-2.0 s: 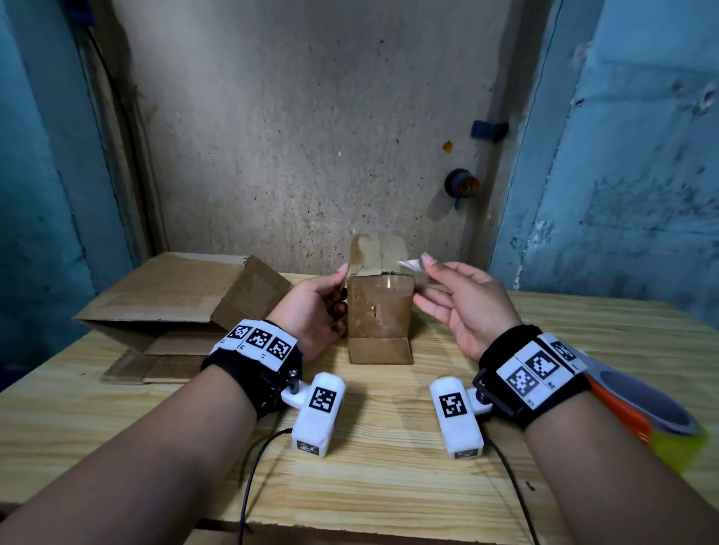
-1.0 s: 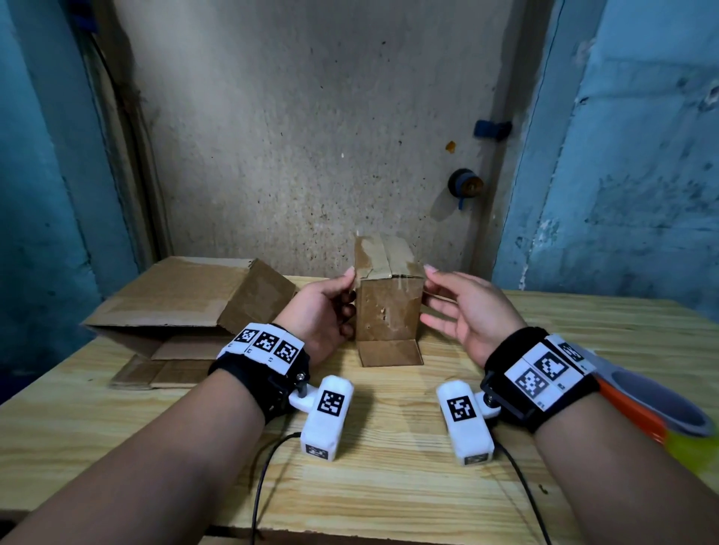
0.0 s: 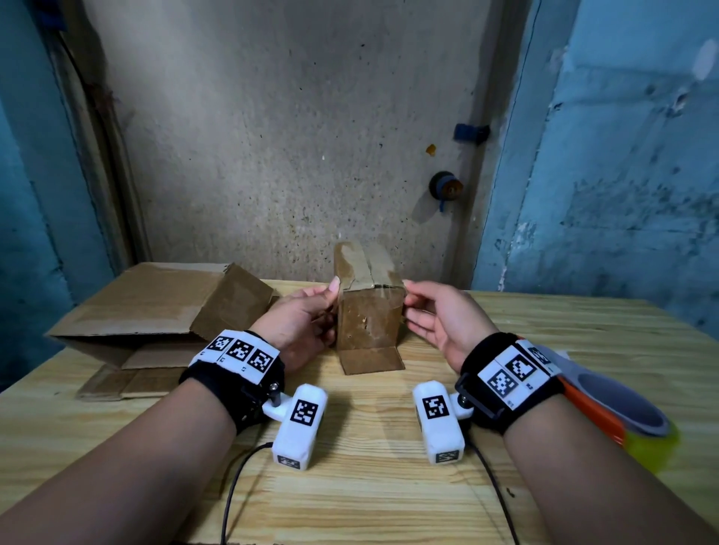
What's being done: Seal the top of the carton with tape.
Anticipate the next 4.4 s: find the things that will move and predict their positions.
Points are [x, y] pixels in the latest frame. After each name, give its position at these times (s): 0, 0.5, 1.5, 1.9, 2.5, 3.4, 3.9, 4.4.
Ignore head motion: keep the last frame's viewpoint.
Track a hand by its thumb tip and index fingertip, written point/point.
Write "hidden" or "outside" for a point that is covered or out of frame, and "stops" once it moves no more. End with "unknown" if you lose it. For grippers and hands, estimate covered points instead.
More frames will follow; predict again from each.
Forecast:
small cardboard carton: [370, 306] [367, 307] [361, 306] [360, 307] [360, 307] [353, 304] [356, 305] [359, 302]
clear tape strip: [370, 287] [369, 285] [364, 279] [361, 281] [365, 278] [357, 277] [356, 288] [359, 292]
left hand: [341, 283]/[334, 291] [337, 292]/[336, 285] [340, 294]/[339, 277] [337, 293]/[333, 285] [339, 275]/[341, 285] [339, 274]/[337, 283] [341, 284]/[334, 301] [341, 289]/[335, 303]
right hand: [404, 283]/[400, 284] [400, 296]/[398, 286] [393, 289]/[390, 274] [389, 285]/[390, 277] [390, 271]/[383, 288] [381, 277]/[377, 288] [376, 292]/[377, 301] [377, 297]/[380, 309]

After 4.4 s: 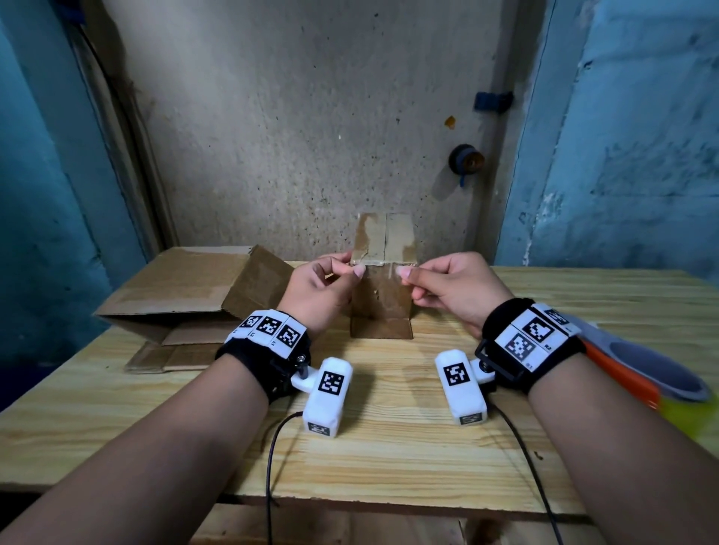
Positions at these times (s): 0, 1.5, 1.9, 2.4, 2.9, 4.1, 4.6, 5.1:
small cardboard carton: [382, 278] [388, 282] [384, 282] [390, 283] [384, 287] [371, 253] [381, 253] [389, 260]
left hand: [364, 265]/[358, 279] [374, 285]/[361, 257] [383, 263]/[358, 257] [367, 265]/[366, 263] [385, 265]/[355, 243] [332, 233]/[336, 256] [338, 238]/[335, 266] [347, 244]/[324, 228]
right hand: [400, 272]/[403, 284] [395, 261]/[406, 246] [394, 279]/[400, 250] [384, 270]/[412, 259] [396, 270]/[408, 254] [411, 252]/[412, 239] [410, 265]/[415, 229] [420, 254]/[423, 225]

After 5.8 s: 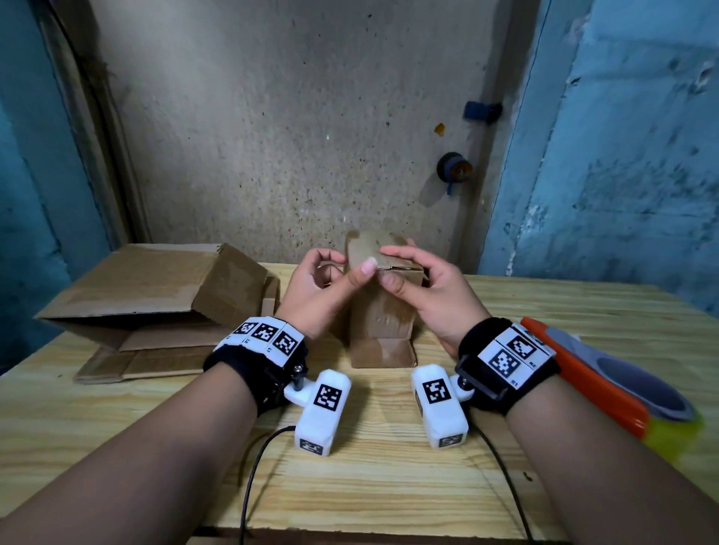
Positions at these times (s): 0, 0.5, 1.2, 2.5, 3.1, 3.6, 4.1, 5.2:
orange tape dispenser: [619, 387] [619, 387] [619, 387] [464, 383] [425, 368] [431, 377] [423, 390] [476, 417]
left hand: [364, 266]/[345, 259] [369, 273]/[339, 255] [369, 321]/[320, 304] [406, 341]/[403, 373] [372, 366]/[390, 361] [383, 370]/[402, 360] [369, 359]/[385, 375] [375, 357]/[324, 327]
right hand: [379, 277]/[379, 248] [373, 286]/[367, 259] [409, 305]/[423, 229] [477, 414]/[481, 379] [441, 391]/[435, 344] [450, 383]/[449, 346] [418, 475]/[441, 385] [482, 493]/[493, 411]

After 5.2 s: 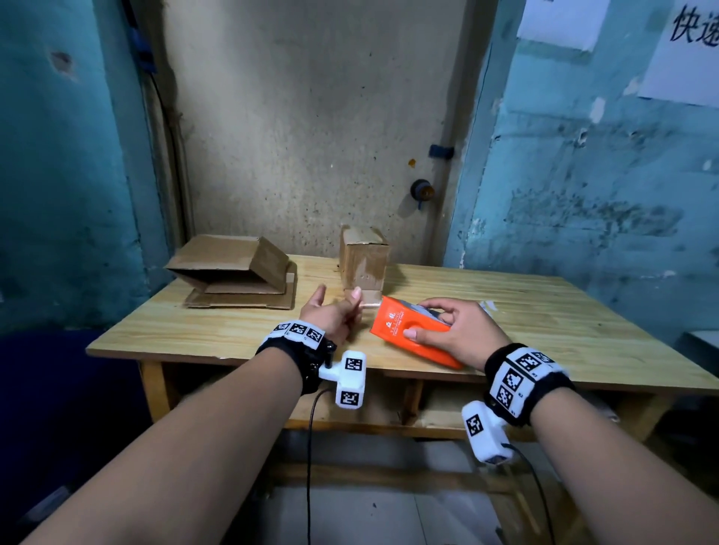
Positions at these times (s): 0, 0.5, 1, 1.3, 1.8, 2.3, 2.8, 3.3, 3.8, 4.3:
orange tape dispenser: [416, 330] [412, 332] [427, 338] [426, 338] [430, 337] [430, 335] [431, 336] [433, 338] [442, 338] [435, 337]
left hand: [360, 292]/[331, 283] [353, 295]/[354, 298] [352, 295]/[349, 295] [349, 294]/[345, 293] [350, 293]/[349, 297] [355, 293]/[354, 298] [353, 294]/[349, 294] stops
right hand: [404, 336]/[416, 311] [400, 336]/[414, 315] [419, 335]/[437, 318] [419, 335]/[439, 321] [423, 335]/[439, 321] [421, 333]/[442, 320] [422, 335]/[441, 320] [426, 337]/[441, 322] [437, 337]/[452, 320] [428, 335]/[450, 330]

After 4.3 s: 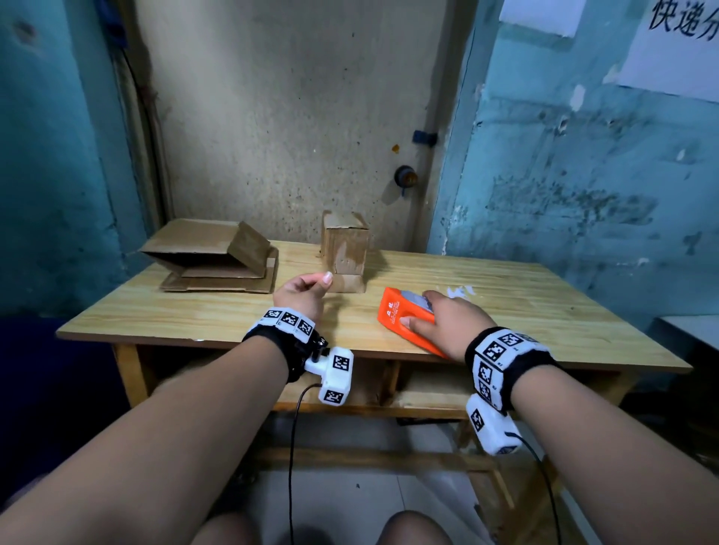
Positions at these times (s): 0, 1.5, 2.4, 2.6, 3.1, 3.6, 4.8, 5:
orange tape dispenser: [413, 320] [450, 295] [478, 299] stops
clear tape strip: [348, 285] [350, 285] [358, 189] [350, 205] [351, 209] [349, 204] stops
left hand: [332, 274]/[327, 279] [336, 287]/[339, 285] [320, 191]/[320, 188] [323, 199]/[322, 198] [328, 207]/[328, 204] [328, 206]/[328, 204] [321, 196]/[318, 191] [326, 201]/[320, 193]
right hand: [404, 317]/[427, 313] [433, 293]/[446, 284] [395, 182]/[381, 199] [384, 201]/[374, 203] [375, 209]/[365, 210] [369, 216]/[372, 213] [364, 215]/[364, 216] [366, 212]/[369, 214]

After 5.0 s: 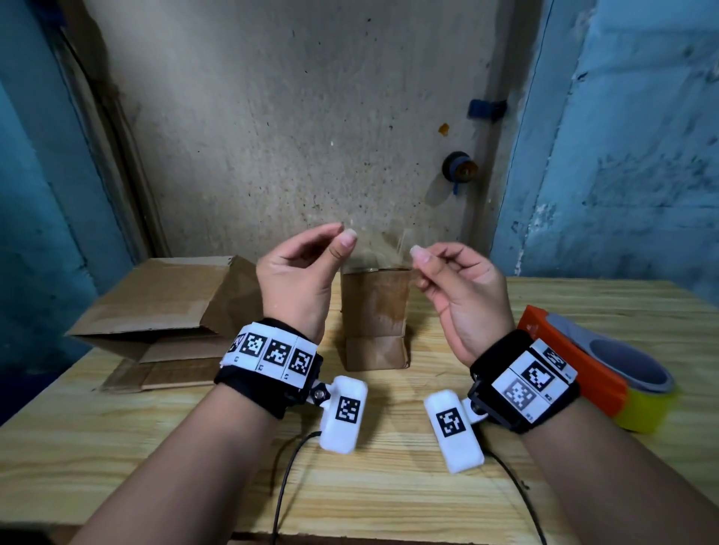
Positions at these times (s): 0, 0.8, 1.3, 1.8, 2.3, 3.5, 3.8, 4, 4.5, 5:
clear tape strip: [381, 247] [385, 247] [386, 245] [380, 249] [379, 254] [382, 263] [381, 266] [381, 267] stops
left hand: [348, 238]/[337, 224] [351, 243]/[331, 217] [348, 236]/[343, 240] [348, 243]/[337, 252] [351, 244]/[340, 255] [348, 260]/[340, 270] [352, 264]/[339, 275] [350, 266]/[336, 275] [353, 268]/[338, 276] [353, 271]/[344, 273]
right hand: [422, 258]/[425, 253] [431, 256]/[430, 246] [429, 250]/[425, 263] [420, 249]/[411, 262] [416, 253]/[412, 263] [417, 258]/[423, 273] [414, 263]/[430, 284] [413, 264]/[432, 288] [414, 264]/[434, 287] [413, 266]/[425, 283]

